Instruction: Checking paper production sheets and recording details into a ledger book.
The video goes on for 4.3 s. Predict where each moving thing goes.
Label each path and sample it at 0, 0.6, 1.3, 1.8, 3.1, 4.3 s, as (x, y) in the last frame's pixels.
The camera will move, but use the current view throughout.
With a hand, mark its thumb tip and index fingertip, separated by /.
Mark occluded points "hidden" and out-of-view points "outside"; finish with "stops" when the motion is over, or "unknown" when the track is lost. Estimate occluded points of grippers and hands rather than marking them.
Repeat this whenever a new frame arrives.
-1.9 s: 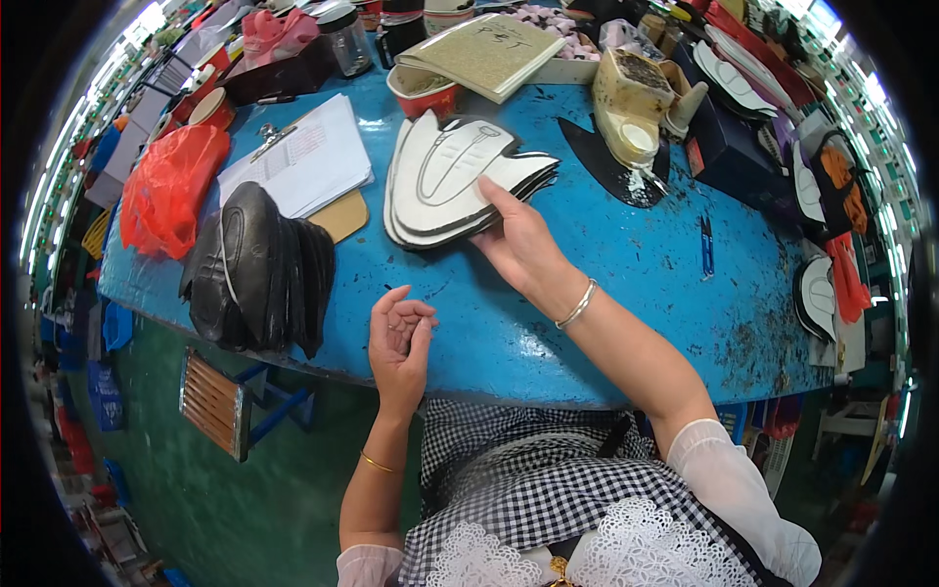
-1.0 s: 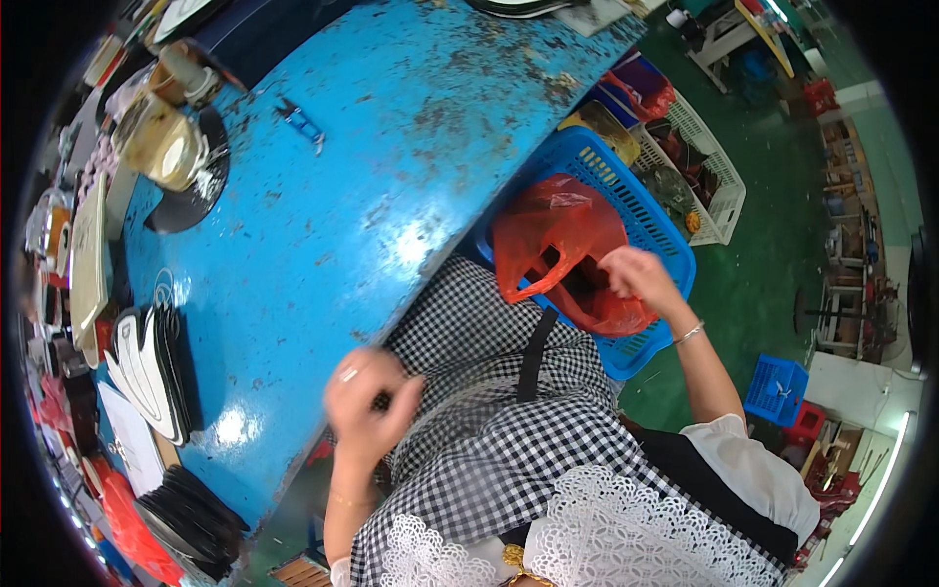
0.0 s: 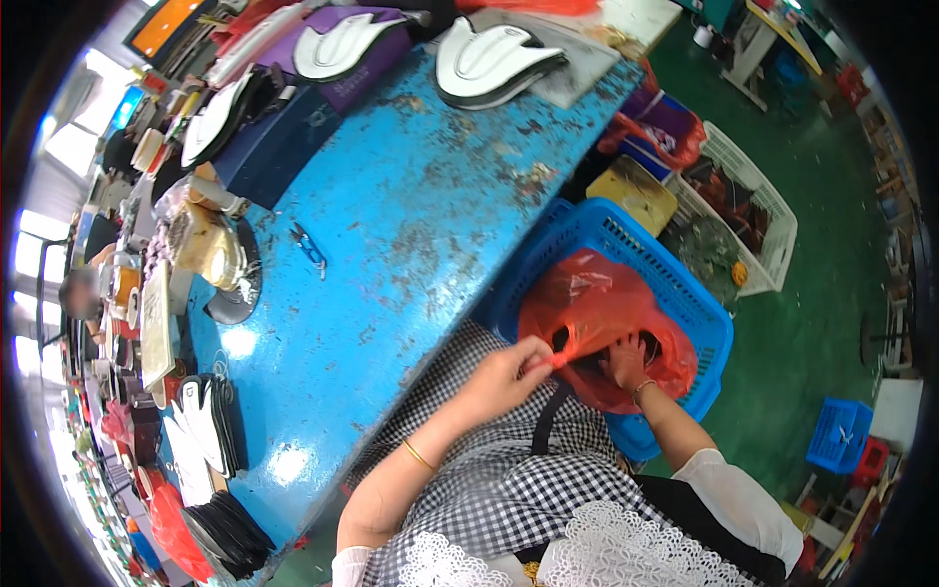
red plastic bag of dark pieces: (602, 326) (558, 331) (558, 331) (558, 331) (558, 331) hidden
large red plastic bag: (173, 528) (173, 528) (173, 528) (173, 528) outside (586, 292)
left hand: (548, 370)/(548, 361) (489, 419)/(489, 411) (397, 528)/(397, 511) (203, 551)/(190, 548) unknown
right hand: (601, 366)/(607, 335) (510, 428)/(505, 413) (342, 523)/(341, 522) (310, 495)/(311, 497) (299, 503)/(292, 496) (711, 355)/(734, 339)

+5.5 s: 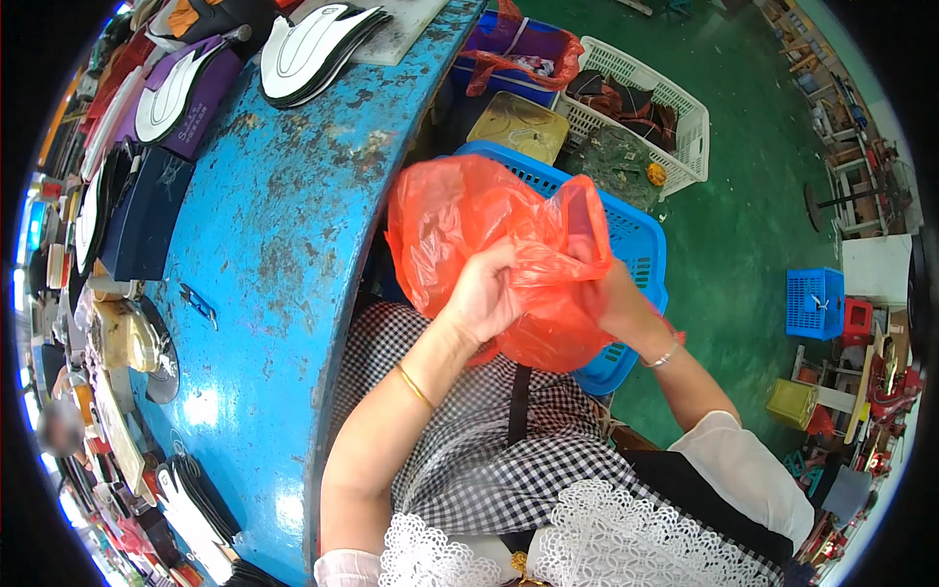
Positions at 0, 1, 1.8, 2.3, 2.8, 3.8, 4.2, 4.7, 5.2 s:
large red plastic bag: (506, 261) (498, 266) (489, 271) (495, 257) (478, 264) (291, 509) stops
printed production sheet: hidden (504, 274) (522, 260) (512, 252) (492, 263) (439, 420) (350, 459) (310, 489) (274, 495)
left hand: (515, 250)/(538, 237) (427, 264)/(439, 255) (433, 308)/(427, 273) (459, 318)/(463, 298) (434, 280)/(420, 234) (306, 377)/(376, 363) (277, 519)/(306, 481) (338, 561)/(320, 508) (294, 555)/(278, 510)
right hand: (569, 282)/(554, 254) (526, 234)/(525, 216) (549, 236)/(556, 235) (535, 267)/(527, 261) (529, 291)/(516, 271) (543, 384)/(524, 394) (425, 449)/(405, 444) (317, 497)/(302, 498) (237, 468)/(200, 467)

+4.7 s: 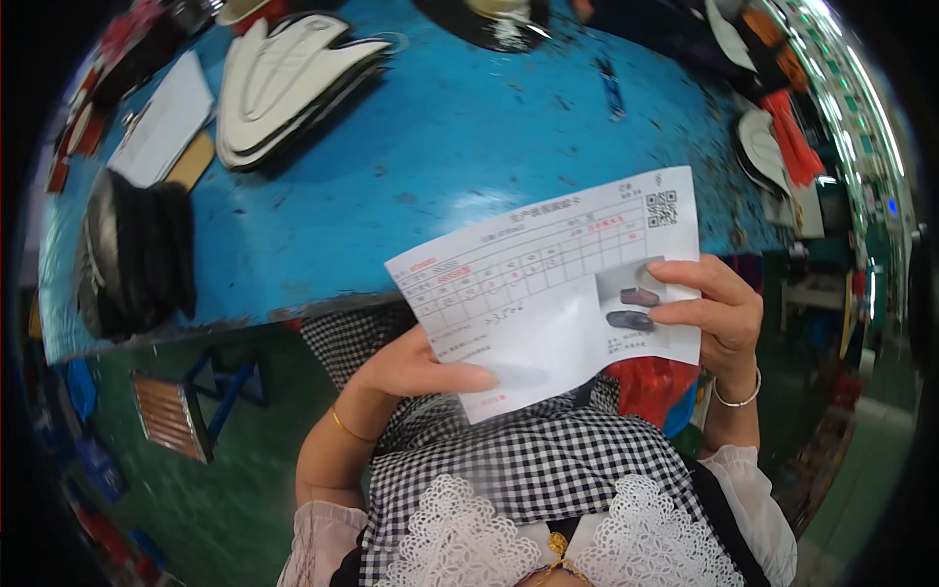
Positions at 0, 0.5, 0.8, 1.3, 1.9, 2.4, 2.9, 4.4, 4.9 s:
printed production sheet: (550, 291) (484, 235) (450, 219) (388, 196) (384, 207) (389, 217) (370, 209) (334, 245) (334, 245)
yellow ledger book: outside outside outside outside outside outside (575, 163) (563, 245) (566, 244)
left hand: (474, 379)/(511, 310) (429, 312)/(448, 246) (390, 289)/(411, 236) (326, 278)/(322, 234) (312, 274)/(311, 230) (331, 267)/(334, 238) (321, 249)/(273, 197) (586, 360)/(586, 346) (304, 330)/(283, 303)
right hand: (660, 329)/(658, 316) (593, 198)/(590, 137) (552, 191)/(521, 151) (490, 120)/(456, 112) outside outside (691, 155)/(645, 119) (683, 215)/(678, 198) (614, 200)/(597, 190)

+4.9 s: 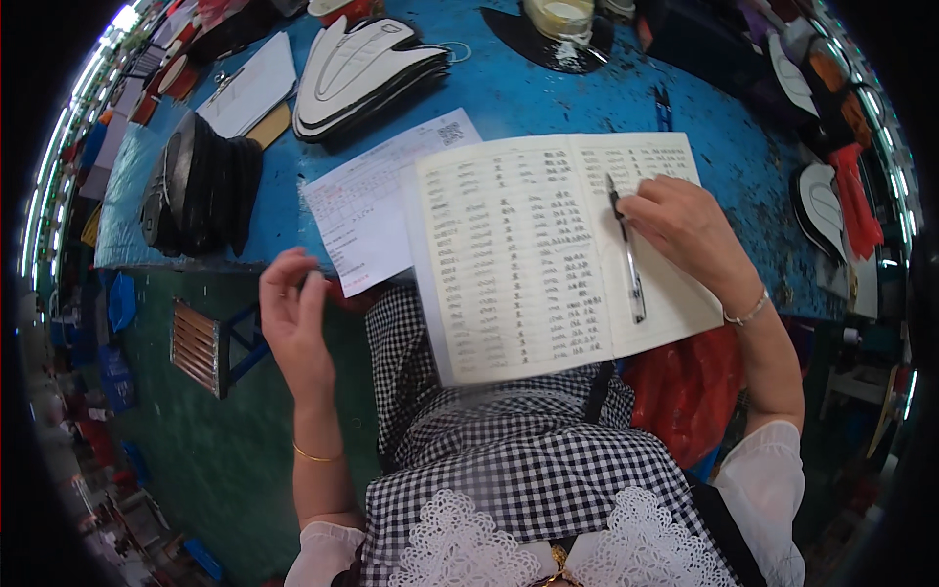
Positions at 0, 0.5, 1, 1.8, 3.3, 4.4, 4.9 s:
printed production sheet: (367, 203) (345, 226) (479, 138) (595, 137) (587, 135) (590, 136) (526, 84)
black and clear pen: (627, 249) (680, 278) (644, 349) stops
left hand: (322, 276)/(311, 251) (319, 291)/(315, 267) (352, 235)/(342, 201) (552, 178)/(549, 164) (545, 180)/(538, 170) (547, 179)/(541, 169) (507, 133)/(496, 117)
right hand: (644, 222)/(626, 208) (657, 267)/(651, 250) (634, 360)/(627, 341) (633, 364)/(627, 344) (631, 366)/(626, 345) (630, 362)/(627, 346) (630, 354)/(627, 345)

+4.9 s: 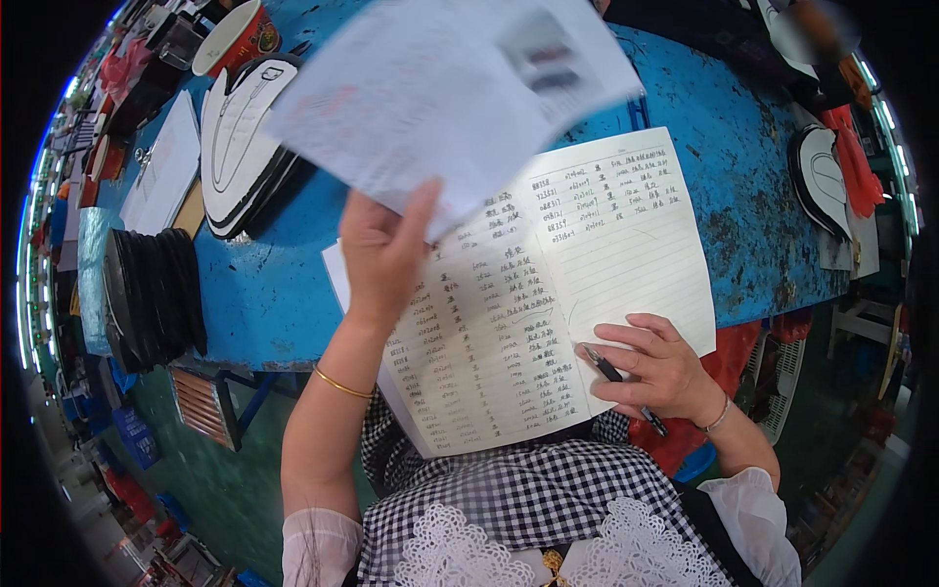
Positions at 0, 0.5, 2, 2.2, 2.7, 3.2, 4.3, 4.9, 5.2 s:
printed production sheet: (448, 100) (399, 103) (452, 112) (528, 100) (580, 122) (582, 117) (587, 141) stops
black and clear pen: (625, 390) (625, 390) (723, 357) (677, 292) (663, 266) (661, 268) (657, 268) (625, 281) (671, 257)
left hand: (429, 184)/(415, 160) (405, 167)/(395, 157) (442, 181)/(438, 150) (493, 170)/(493, 137) (525, 194)/(529, 170) (522, 197)/(522, 171) (549, 239)/(529, 192) stops
right hand: (611, 397)/(607, 392) (609, 391)/(606, 393) (682, 361)/(670, 344) (641, 252)/(626, 262) (588, 241)/(607, 266) (576, 250)/(601, 273) (587, 249)/(619, 266) (552, 291)/(549, 258) (610, 246)/(604, 246)

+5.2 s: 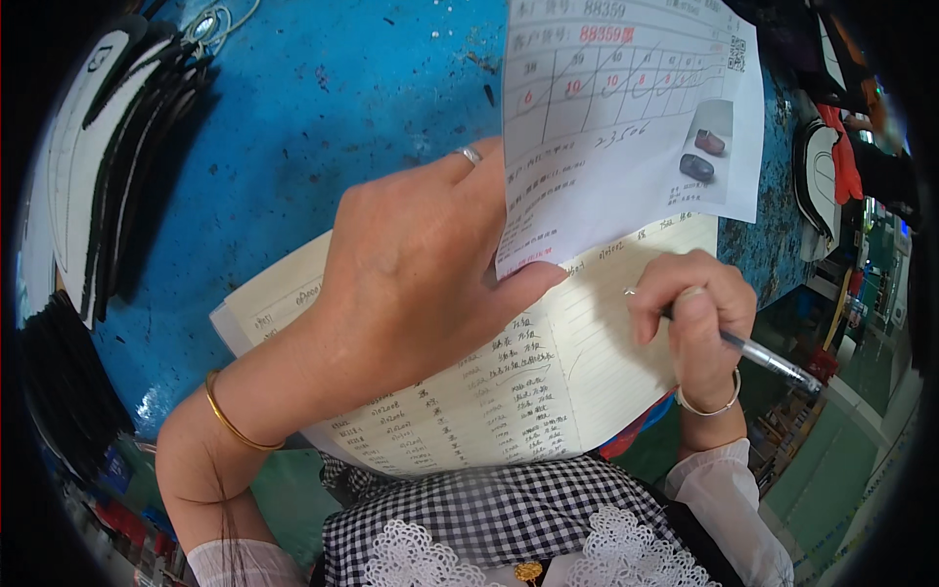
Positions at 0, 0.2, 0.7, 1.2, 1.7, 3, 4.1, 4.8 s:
printed production sheet: (628, 114) (628, 122) (634, 123) (631, 127) (625, 129) (611, 119) (616, 130) (612, 135)
black and clear pen: (726, 339) (708, 329) (694, 327) (690, 333) (694, 333) (710, 345) (693, 341) (696, 344)
right hand: (646, 301)/(632, 293) (607, 290)/(635, 302) (594, 288)/(635, 306) (585, 290)/(633, 312) (588, 289)/(635, 310) (609, 296)/(646, 320) (596, 282)/(634, 310) (597, 278)/(639, 309)

